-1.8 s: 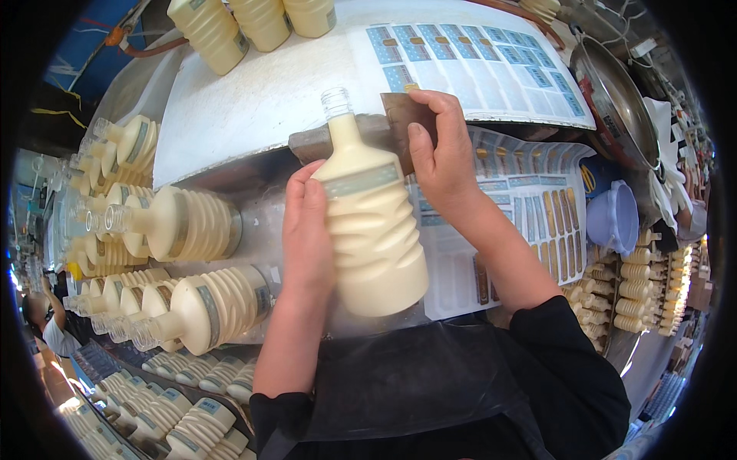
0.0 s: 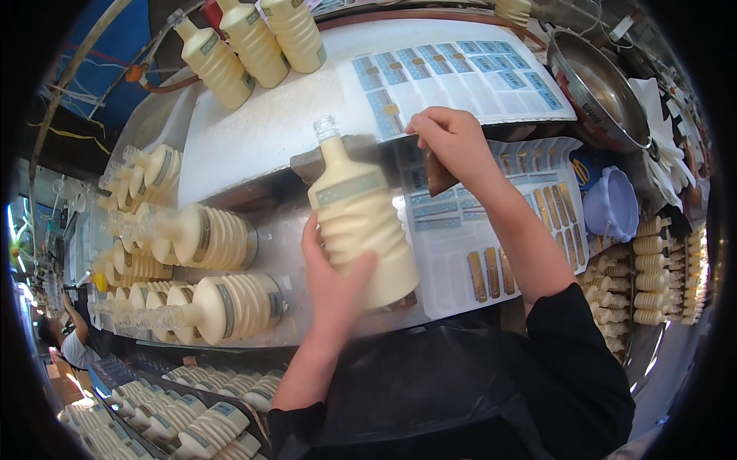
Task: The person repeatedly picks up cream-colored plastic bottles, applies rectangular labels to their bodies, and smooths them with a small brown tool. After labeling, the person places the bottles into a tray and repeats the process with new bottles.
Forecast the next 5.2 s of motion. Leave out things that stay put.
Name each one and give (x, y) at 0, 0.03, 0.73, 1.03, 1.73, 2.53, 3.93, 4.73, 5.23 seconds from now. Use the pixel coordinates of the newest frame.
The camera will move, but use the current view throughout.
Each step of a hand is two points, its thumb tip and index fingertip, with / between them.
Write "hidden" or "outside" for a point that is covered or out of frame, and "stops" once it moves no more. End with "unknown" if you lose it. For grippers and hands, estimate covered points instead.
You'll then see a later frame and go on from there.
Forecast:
flat brown scraper: (438, 170) (437, 170) (510, 161) (510, 162) (480, 227) (429, 309) (428, 309) (423, 276) (418, 251)
blue barcode label: (512, 79) (512, 79) (488, 96) (489, 110) (377, 276) stops
left hand: (369, 256)/(314, 213) (369, 256)/(315, 213) (358, 265)/(308, 225) (352, 266)/(312, 232) (361, 263)/(325, 234) (366, 274)/(322, 240) (367, 280)/(324, 244) (339, 277)/(325, 246) (354, 269)/(327, 244)
right hand: (415, 124)/(410, 128) (418, 122)/(413, 125) (500, 117)/(496, 105) (497, 131)/(496, 115) (400, 300)/(387, 286) (390, 271)/(407, 232) (390, 271)/(406, 233) (390, 319)/(376, 317) (415, 261)/(418, 234)

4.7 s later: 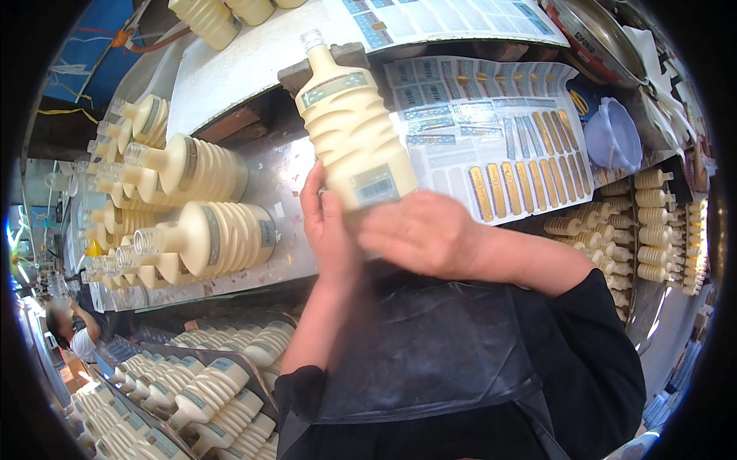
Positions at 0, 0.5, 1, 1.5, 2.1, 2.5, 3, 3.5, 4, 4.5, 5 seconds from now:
cream ribbed bottle: (354, 132) (352, 133) (354, 131) (353, 132) (353, 140) (336, 142) (349, 127) (357, 124) (347, 114) (353, 129) (353, 131)
flat brown scraper: (424, 185) (417, 155) (405, 165) (392, 177) hidden hidden hidden (494, 245) (462, 222) (404, 126) (404, 125)
gold strip label: (480, 193) (480, 193) (480, 193) (480, 193) (480, 193) (480, 193) (480, 193) (468, 196) (395, 154) (331, 81) (332, 94)
left hand: (334, 190)/(319, 163) (350, 182)/(320, 161) (312, 185)/(321, 157) (362, 195)/(318, 164) (371, 208)/(320, 173) (349, 208)/(306, 173) (369, 199)/(352, 168) (420, 216)/(414, 192) (381, 154)/(378, 151) (306, 100)/(307, 107) (303, 102)/(295, 96)
right hand: (391, 225)/(375, 219) (414, 167)/(416, 136) (374, 242)/(369, 233) (403, 184)/(397, 162) (397, 227)/(387, 223) (389, 224)/(378, 212) (486, 231)/(487, 214) (477, 204)/(469, 206) (416, 172)/(395, 151) (358, 78)/(368, 84) (358, 80)/(373, 90)

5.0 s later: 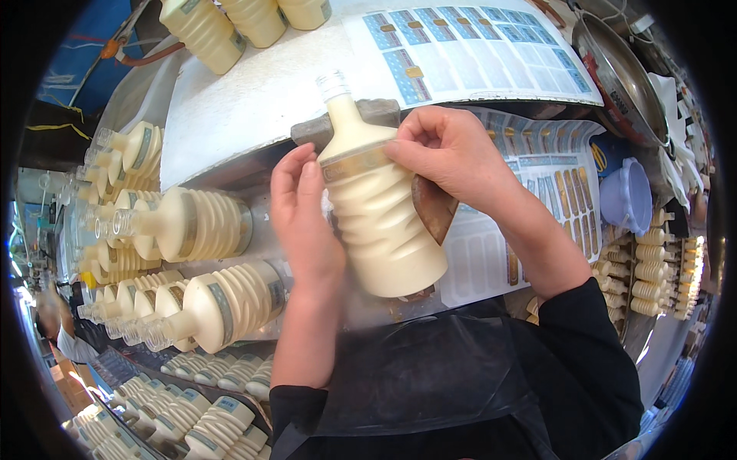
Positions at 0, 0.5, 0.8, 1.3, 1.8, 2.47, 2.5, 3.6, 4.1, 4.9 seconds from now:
left hand: (319, 165)/(309, 152) (342, 158)/(326, 143) (347, 155)/(328, 142) stops
right hand: (388, 148)/(401, 156) (401, 137)/(400, 134) (380, 155)/(393, 138) (395, 136)/(392, 135) (390, 141)/(392, 137) (381, 155)/(398, 138) (383, 152)/(397, 139) (387, 150)/(395, 141) (388, 152)/(394, 142) (381, 155)/(396, 140)

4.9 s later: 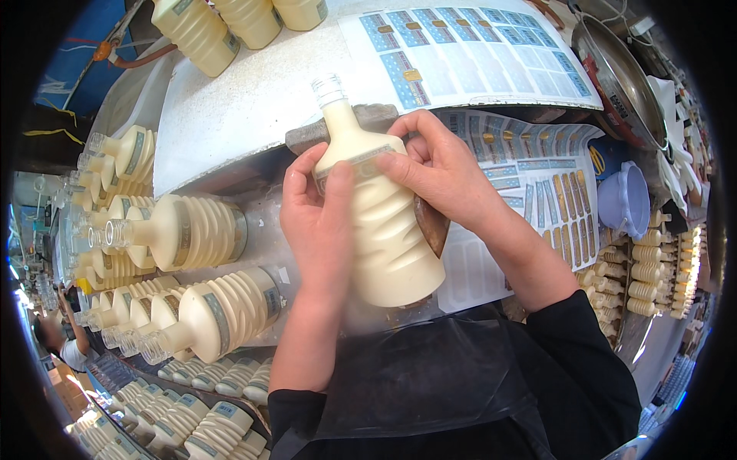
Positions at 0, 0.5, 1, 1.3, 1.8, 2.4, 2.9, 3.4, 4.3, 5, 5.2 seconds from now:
flat brown scraper: (432, 225) (404, 184) (424, 181) (431, 213) (433, 215) (435, 214) (436, 215) (437, 214) (330, 226) (329, 185) (335, 163)
gold strip label: (363, 167) (363, 161) (362, 168) (356, 171) (361, 169) (366, 170) (368, 170) (375, 167) (378, 165) (379, 157) (357, 175)
right hand: (378, 162)/(393, 145) (418, 149)/(411, 123) (428, 160)/(417, 154) (381, 150)/(384, 147) (387, 152)/(386, 145) (390, 150)/(388, 147) (390, 150)/(387, 145) (395, 147)/(391, 144) (380, 239)/(344, 223) (363, 215)/(331, 204) (353, 171)/(348, 144)

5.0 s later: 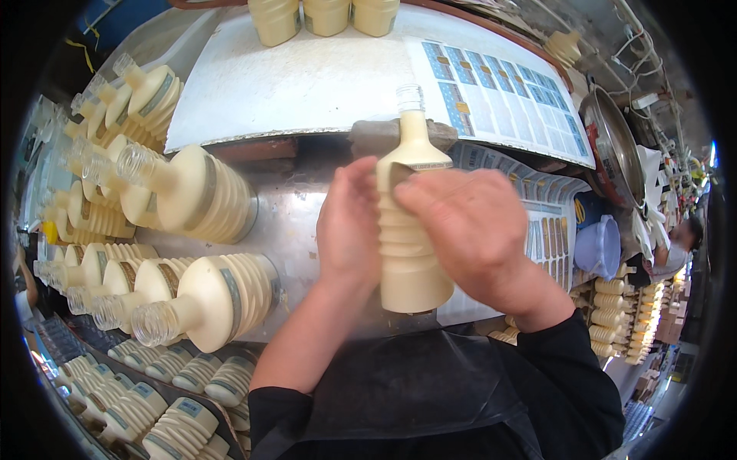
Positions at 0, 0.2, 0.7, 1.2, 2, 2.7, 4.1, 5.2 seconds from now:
cream ribbed bottle: (412, 221) (412, 222) (413, 223) (404, 228) (409, 217) (399, 219) (397, 219) (402, 215)
flat brown scraper: (402, 178) (415, 159) (455, 134) (403, 110) (434, 131) (452, 134) (488, 137) (480, 180)
gold strip label: (424, 168) (403, 179) (412, 177) (407, 177) (398, 176) (395, 175) (392, 174) (401, 162)
left hand: (336, 169)/(370, 160) (340, 164)/(371, 154) (380, 171)/(375, 156) (351, 165)/(377, 154) (425, 243)/(384, 167) (410, 243)/(348, 180) (410, 242)/(341, 172) (400, 284)/(349, 230)
right hand: (423, 213)/(405, 194) (430, 171)/(432, 147) (462, 132)/(462, 105) (401, 130)/(410, 103) (439, 137)/(445, 108) (460, 132)/(463, 108) (495, 140)/(492, 122) (473, 144)/(470, 131)

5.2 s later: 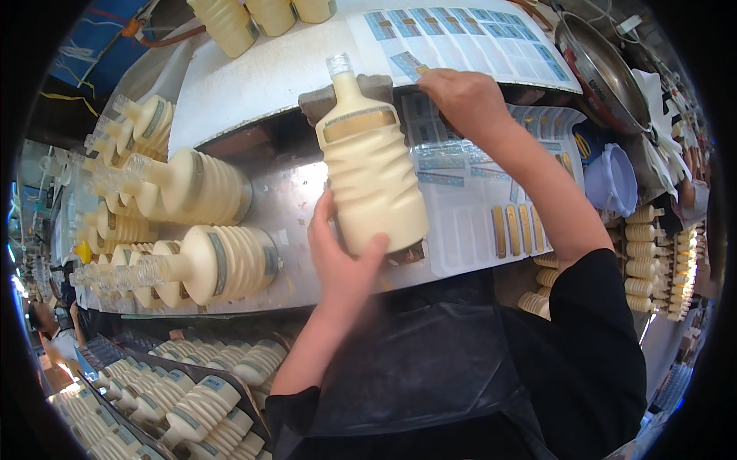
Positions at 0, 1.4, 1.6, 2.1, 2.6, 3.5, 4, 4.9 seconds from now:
flat brown scraper: (449, 124) (443, 260) (439, 261) (437, 266) (442, 264) (373, 259) (433, 262) (455, 244)
blue label with gold emblem: (412, 68) (390, 227) (386, 229) (384, 232) (385, 228) (386, 226) (385, 228) (393, 229)
left hand: (380, 236)/(325, 193) (370, 217)/(330, 186) (363, 217)/(329, 186) (353, 221)/(327, 189) (345, 221)/(324, 188) (331, 220)/(328, 191) (345, 222)/(327, 192) (394, 244)/(342, 201)
right hand: (432, 92)/(425, 81) (404, 213)/(402, 188) (405, 215)/(401, 195) (398, 221)/(404, 194) (410, 210)/(403, 191) (407, 275)/(384, 272) (409, 206)/(405, 186) (437, 189)/(418, 183)

